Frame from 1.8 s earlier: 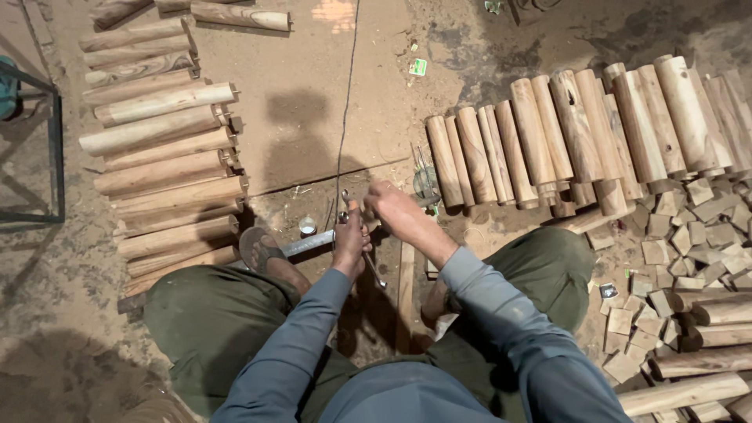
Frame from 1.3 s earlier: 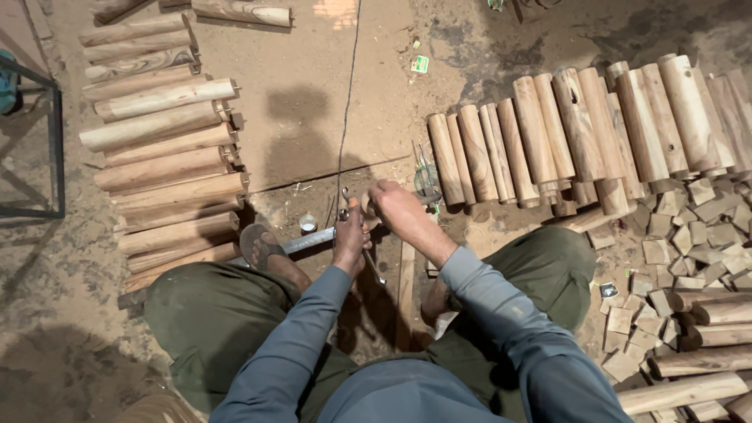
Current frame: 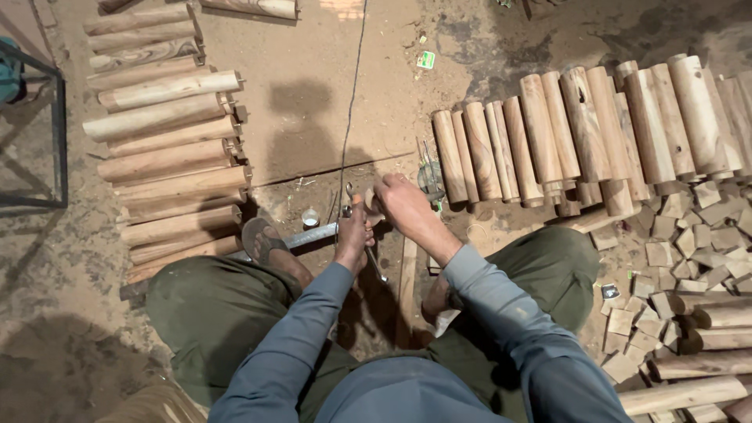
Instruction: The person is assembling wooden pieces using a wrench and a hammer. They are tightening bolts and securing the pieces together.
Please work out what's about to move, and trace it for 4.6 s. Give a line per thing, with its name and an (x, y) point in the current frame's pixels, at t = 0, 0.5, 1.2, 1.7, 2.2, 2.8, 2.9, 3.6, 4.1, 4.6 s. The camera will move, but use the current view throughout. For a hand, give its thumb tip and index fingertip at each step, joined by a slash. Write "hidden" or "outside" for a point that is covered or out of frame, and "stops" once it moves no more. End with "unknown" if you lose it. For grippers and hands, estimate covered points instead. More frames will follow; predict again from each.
pair of steel wrenches: (363, 235) (364, 235) (366, 236) (366, 235) (365, 236) (366, 226) (355, 220) (358, 185) (365, 179) (365, 180)
left hand: (359, 198)/(362, 221) (359, 200)/(366, 221) (360, 198)/(366, 219) (359, 198)/(367, 218) (361, 201)/(367, 221) (362, 197)/(367, 207) (359, 193)/(363, 206) (367, 177)/(363, 187) (371, 175)/(369, 186) (373, 176)/(371, 186)
right hand: (379, 206)/(379, 200) (377, 206)/(379, 196) (376, 207)/(377, 200) (378, 206)/(377, 201) (381, 205)/(380, 199) (447, 140)/(447, 153) (466, 133)/(460, 150) (422, 146)/(422, 156) (468, 224)/(466, 224) (435, 200)/(449, 192)

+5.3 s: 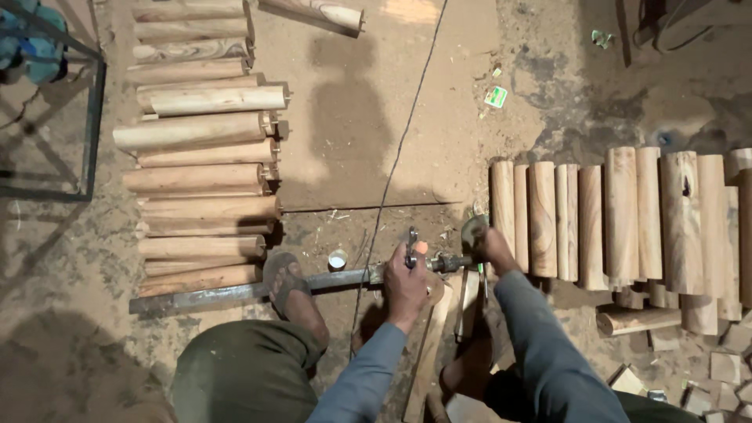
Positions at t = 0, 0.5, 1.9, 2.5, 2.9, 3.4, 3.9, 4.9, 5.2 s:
pair of steel wrenches: (411, 250) (402, 245) (378, 359) (349, 395) (357, 389) (365, 385) (367, 369) (390, 246) (365, 257)
round wooden leg with bolt: (428, 286) (422, 278) (228, 161) (212, 190) stops
round wooden leg with drilled end: (543, 219) (543, 219) (543, 219) (543, 219) (543, 219) (543, 214) (522, 207) (402, 351) (383, 350)
left hand: (419, 251)/(412, 244) (414, 242)/(409, 246) outside outside outside outside (413, 418)/(408, 420) (417, 257)/(405, 235) (417, 267)/(399, 246)
right hand: (477, 238)/(471, 230) (500, 265)/(491, 271) (263, 159)/(280, 147) (485, 239)/(500, 232) (543, 257)/(556, 267) (541, 237)/(545, 250) (507, 250)/(537, 250) (448, 322)/(475, 300) (419, 326)/(446, 293)

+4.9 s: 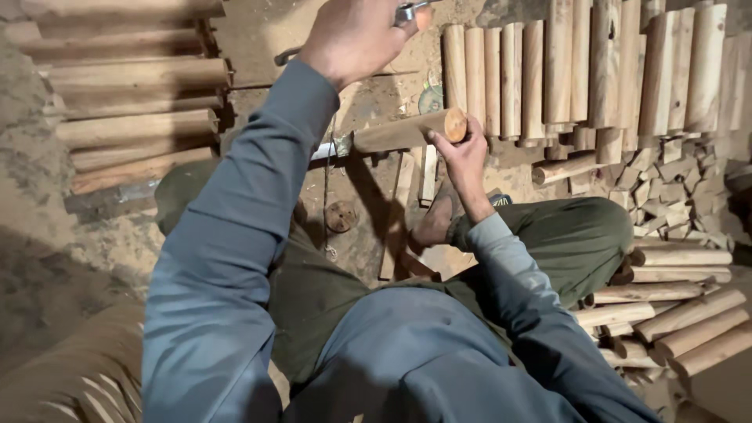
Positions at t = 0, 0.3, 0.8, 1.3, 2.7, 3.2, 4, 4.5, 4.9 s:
pair of steel wrenches: (394, 16) (364, 42) (410, 67) (377, 99) (392, 89) (386, 87) (378, 98) (400, 90) (400, 104)
round wooden leg with drilled end: (409, 132) (397, 137) (390, 136) (382, 143) (375, 143) (372, 142) (372, 147) (375, 137) (386, 123)
left hand: (425, 20)/(407, 6) (422, 38)/(399, 26) (417, 67)/(402, 73) (398, 88)/(384, 93) (397, 90)/(388, 90) (396, 88)/(387, 89) (391, 95)/(383, 98) (411, 89)/(402, 89) (418, 114)/(410, 132)
right hand: (433, 133)/(455, 112) (406, 145)/(428, 112) (378, 149)/(390, 113) (420, 144)/(440, 133) (440, 146)/(440, 145) (456, 147)/(452, 150) (416, 31)/(421, 29) (494, 115)/(495, 112) (523, 224)/(522, 223)

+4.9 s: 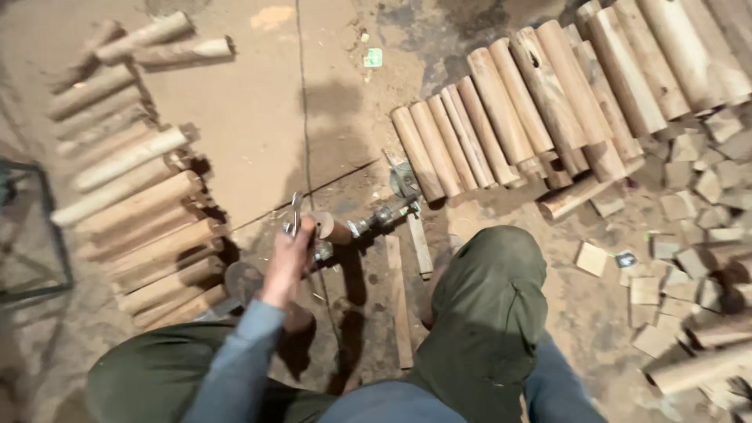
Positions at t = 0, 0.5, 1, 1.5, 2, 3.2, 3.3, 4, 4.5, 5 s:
pair of steel wrenches: (294, 221) (336, 327) (332, 329) (340, 338) (274, 348) (295, 345) (294, 344) (281, 317) (278, 292) (290, 303)
small threaded bolt: hidden hidden hidden hidden (297, 316) (309, 303) (307, 306) (312, 308) (300, 319) (288, 329)
left hand: (312, 225)/(314, 240) (338, 301)/(348, 304) (328, 302)/(340, 298) (336, 301)/(342, 307) (262, 314)/(278, 318) (291, 300)/(302, 309) (289, 299)/(298, 310) (295, 299)/(299, 302) (288, 282)/(299, 284) (290, 284)/(301, 285)
right hand: (497, 292)/(499, 291) (494, 291)/(496, 286) (526, 275)/(534, 265) (571, 239)/(594, 234) (309, 317)/(307, 305) (317, 306)/(318, 297) (316, 307)/(315, 300) (306, 311)/(312, 307) (289, 358)/(293, 351) (295, 335)/(297, 333)

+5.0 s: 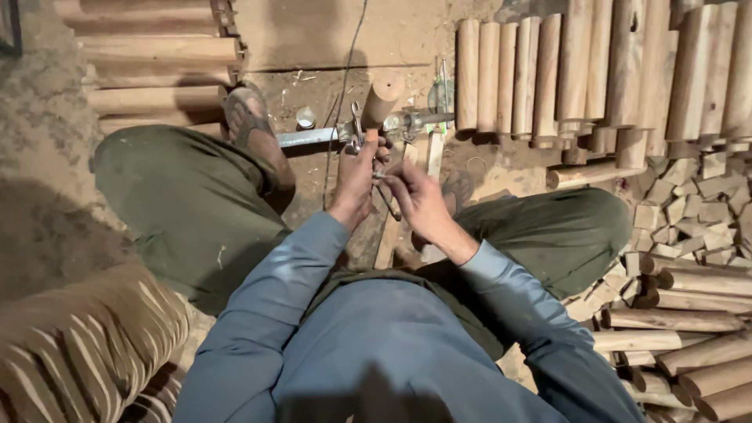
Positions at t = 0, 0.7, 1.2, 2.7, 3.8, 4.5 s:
pair of steel wrenches: (368, 159) (373, 164) (368, 157) (365, 149) (362, 154) (404, 178)
small threaded bolt: (380, 176) (396, 160) (398, 158) (394, 168) hidden (437, 143)
left hand: (376, 139)/(385, 144) (383, 140)/(387, 135) (387, 145)/(385, 137) (386, 143)/(386, 132) (370, 127)/(383, 133) (425, 161)/(429, 140)
right hand: (387, 184)/(386, 183) (407, 168)/(408, 156) (405, 170)/(407, 157) (403, 172)/(400, 168) (385, 216)/(389, 210) (438, 154)/(443, 145)

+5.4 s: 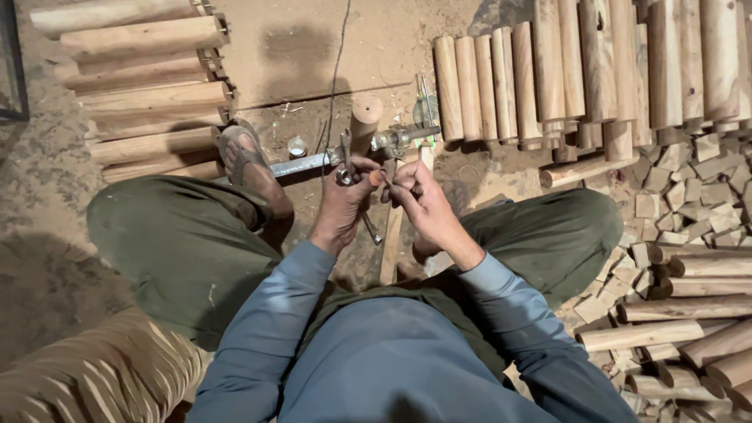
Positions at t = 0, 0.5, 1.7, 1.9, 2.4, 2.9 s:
pair of steel wrenches: (355, 190) (359, 197) (325, 213) (324, 210) (330, 209) (332, 213)
small threaded bolt: (387, 182) (395, 186) (307, 134) (299, 136) (304, 135) (308, 129)
left hand: (379, 175)/(375, 168) (386, 183)/(380, 180) (340, 198)/(343, 200) (341, 197)/(343, 206) (348, 195)/(348, 204) (350, 200)/(347, 207)
right hand: (394, 189)/(398, 182) (390, 191)/(394, 183) (310, 133)/(307, 128) (308, 137)/(303, 132) (309, 138)/(307, 136) (315, 134)/(313, 129)

